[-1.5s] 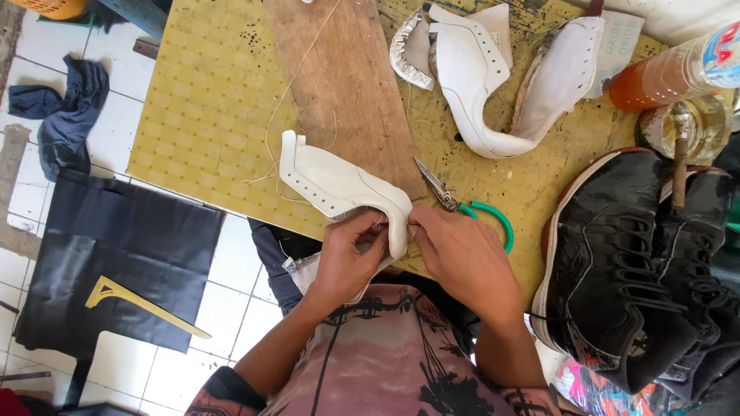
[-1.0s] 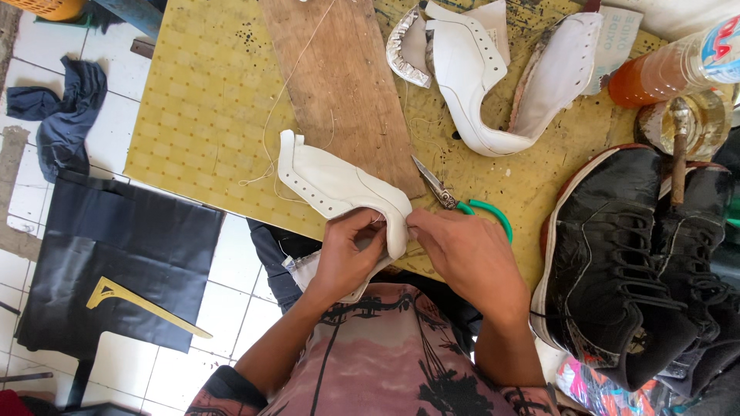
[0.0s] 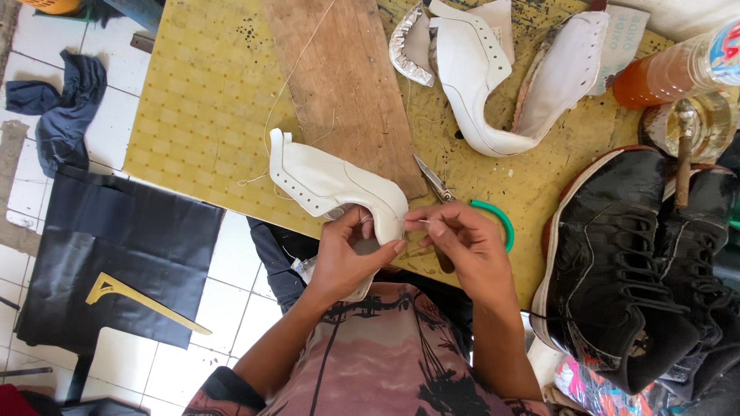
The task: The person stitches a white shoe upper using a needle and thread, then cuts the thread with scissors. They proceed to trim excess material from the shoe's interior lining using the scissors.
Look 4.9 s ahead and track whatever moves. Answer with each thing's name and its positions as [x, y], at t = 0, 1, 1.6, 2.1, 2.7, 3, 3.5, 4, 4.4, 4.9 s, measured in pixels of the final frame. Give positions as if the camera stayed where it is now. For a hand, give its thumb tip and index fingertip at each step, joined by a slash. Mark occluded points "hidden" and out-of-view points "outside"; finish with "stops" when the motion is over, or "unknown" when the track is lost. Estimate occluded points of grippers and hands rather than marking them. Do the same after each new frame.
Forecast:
white leather shoe upper: [347, 190] [339, 187] [339, 190] [362, 201] [369, 202] [353, 208] [353, 217] [344, 224] stops
white thread: [268, 121] [270, 113] [254, 125] [263, 122] [267, 123] stops
left hand: [398, 241]/[366, 239] [389, 232]/[358, 245] [368, 247]/[336, 252] [370, 271]/[336, 246] [371, 243]/[386, 215] [378, 256]/[385, 228] [356, 255]/[362, 224] [359, 261]/[369, 238] [350, 250]/[358, 234] [358, 255]/[367, 224]
right hand: [432, 223]/[429, 226] [409, 225]/[414, 172] [425, 210]/[425, 199] [404, 248]/[420, 205] [405, 238]/[411, 225] [417, 226]/[414, 229] [418, 228]/[409, 216] [436, 221]/[426, 220] [447, 271]/[448, 275] [405, 243]/[405, 246]

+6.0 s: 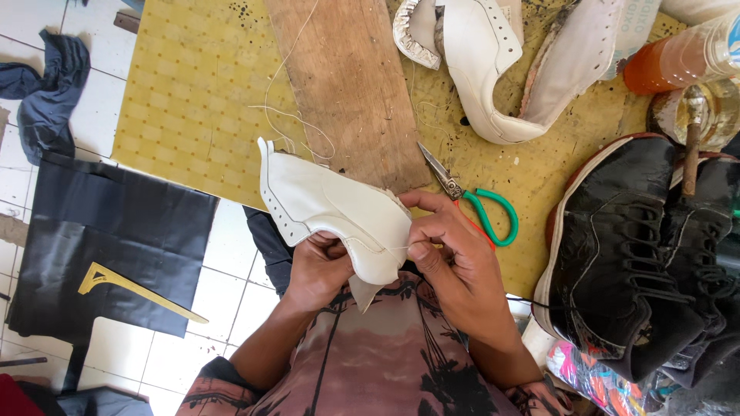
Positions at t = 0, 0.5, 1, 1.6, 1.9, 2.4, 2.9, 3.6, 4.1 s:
white leather shoe upper: [343, 214] [351, 201] [346, 187] [332, 181] [334, 182] [331, 182] [327, 184] [336, 187] [333, 184]
stitching needle with wooden handle: hidden [438, 264] [404, 240] [397, 239] [394, 244] [390, 254] [388, 254] [387, 260] [384, 260]
white thread: [269, 110] [267, 108] [268, 93] [273, 82] [273, 79] [272, 78] [269, 88] [270, 77] [275, 66]
left hand: [369, 259]/[366, 224] [365, 252]/[374, 200] [390, 251]/[384, 249] [380, 245]/[368, 249] [381, 244]/[363, 250] [374, 245]/[360, 241] [374, 250]/[361, 240] [383, 258]/[354, 260] [375, 255]/[356, 255]
right hand: [412, 237]/[409, 244] [402, 239]/[398, 244] [409, 245]/[409, 238] [403, 239]/[399, 237] [398, 243]/[395, 241] [402, 272]/[391, 249] [401, 263]/[388, 247] [401, 267]/[390, 257] [400, 269]/[384, 257]

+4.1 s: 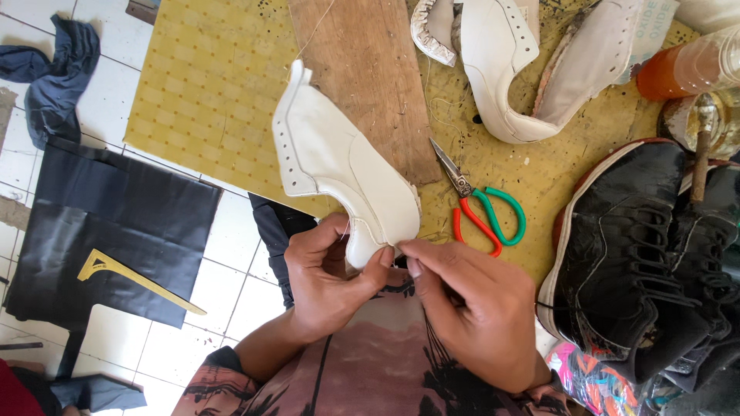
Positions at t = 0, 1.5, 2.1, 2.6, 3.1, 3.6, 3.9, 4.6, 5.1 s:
white leather shoe upper: [350, 173] [354, 170] [349, 167] [345, 161] [350, 158] [373, 156] [374, 153] [369, 159] [369, 160]
stitching needle with wooden handle: [400, 250] [407, 241] [408, 239] [415, 237] [419, 231] [440, 208] [441, 207] [430, 203] [444, 210]
white thread: [299, 53] [303, 55] [300, 60] [305, 63] [300, 62] [283, 82] stops
left hand: [388, 246]/[369, 245] [399, 244]/[381, 239] [398, 242]/[383, 235] [403, 246]/[395, 239] [413, 243]/[404, 242] [400, 196]/[411, 190] [386, 218]/[388, 222] [406, 204]/[413, 201] [403, 204]/[397, 202]
right hand: [415, 259]/[400, 246] [426, 259]/[409, 240] [423, 253]/[411, 238] [433, 244]/[423, 244] [429, 236]/[434, 242] [438, 203]/[438, 217] [439, 205]/[434, 211] stops

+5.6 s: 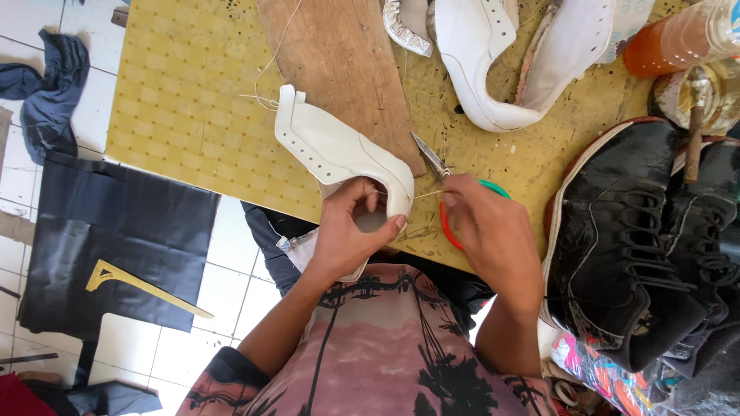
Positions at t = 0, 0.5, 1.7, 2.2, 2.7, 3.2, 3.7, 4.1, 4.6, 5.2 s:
stitching needle with wooden handle: [436, 222] [444, 236] hidden hidden hidden hidden hidden hidden hidden [442, 207]
left hand: [400, 220]/[371, 215] [393, 220]/[360, 217] [404, 219]/[396, 207] [391, 224]/[360, 225] [393, 220]/[364, 203] [402, 220]/[388, 215] [403, 221]/[390, 213] [397, 217]/[397, 205] [384, 213]/[389, 190] [393, 207]/[396, 196]
right hand: [452, 200]/[442, 196] [436, 198]/[431, 201] [415, 212]/[450, 136] [424, 214]/[423, 171] [427, 206]/[439, 182] [431, 215]/[431, 182] [429, 210]/[422, 156] [422, 205]/[417, 202] [536, 184]/[546, 159] [429, 199]/[421, 199]

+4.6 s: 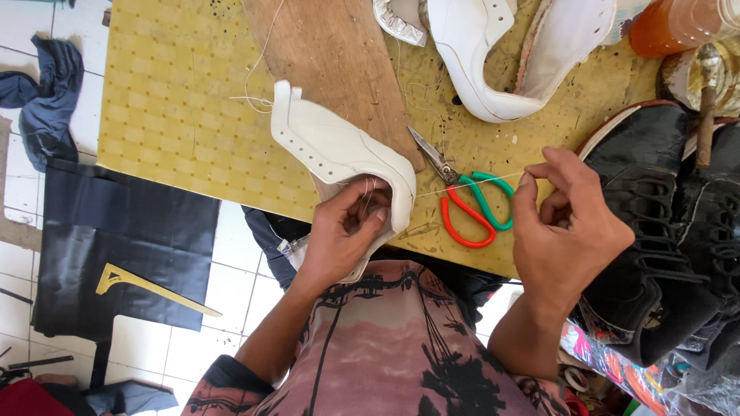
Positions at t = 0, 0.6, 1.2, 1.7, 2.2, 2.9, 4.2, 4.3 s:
white leather shoe upper: [351, 154] [350, 153] [349, 155] [353, 156] [352, 154] [351, 165] [341, 176] [340, 176]
stitching needle with wooden handle: hidden [441, 204] [447, 222] [451, 237] [449, 235] [444, 242] [420, 242] [419, 242]
left hand: [382, 213]/[386, 189] [390, 207]/[393, 195] [393, 206]/[388, 199] [384, 208]/[375, 226] [401, 210]/[399, 201] [386, 210]/[375, 225] [387, 229]/[379, 241] [386, 229]/[378, 239]
right hand: [538, 178]/[548, 152] [427, 196]/[419, 197] [432, 201]/[426, 206] [435, 202]/[430, 203] [434, 202]/[431, 209] [426, 211]/[425, 220] [410, 233]/[399, 220] [412, 238]/[397, 222]

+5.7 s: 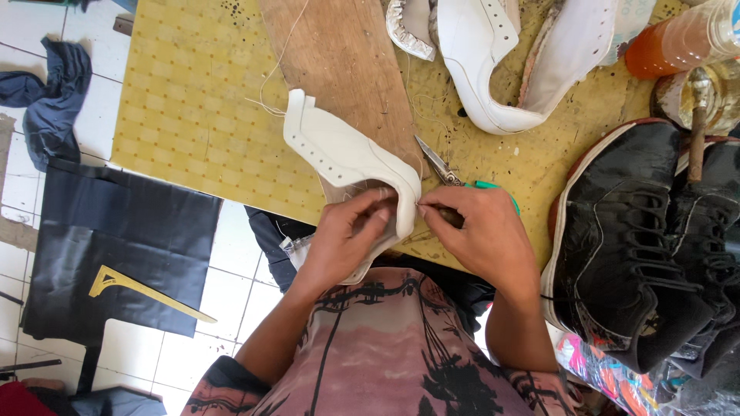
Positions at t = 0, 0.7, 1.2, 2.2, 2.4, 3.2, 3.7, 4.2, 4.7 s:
stitching needle with wooden handle: [439, 213] [432, 210] [431, 209] [445, 224] [458, 253] [458, 249] hidden hidden hidden
left hand: [383, 213]/[394, 194] [399, 205]/[403, 206] [402, 208]/[407, 206] [416, 220]/[400, 214] [416, 223]/[404, 211] [412, 222]/[381, 227] [410, 223]/[385, 227] [398, 221]/[370, 216] [400, 222]/[376, 199]
right hand: [429, 210]/[418, 206] [428, 204]/[418, 208] [428, 205]/[426, 213] [446, 201]/[437, 204] [454, 214]/[450, 227] [449, 206]/[446, 215] [439, 199]/[432, 194] [430, 208]/[431, 205] [430, 219]/[435, 217]

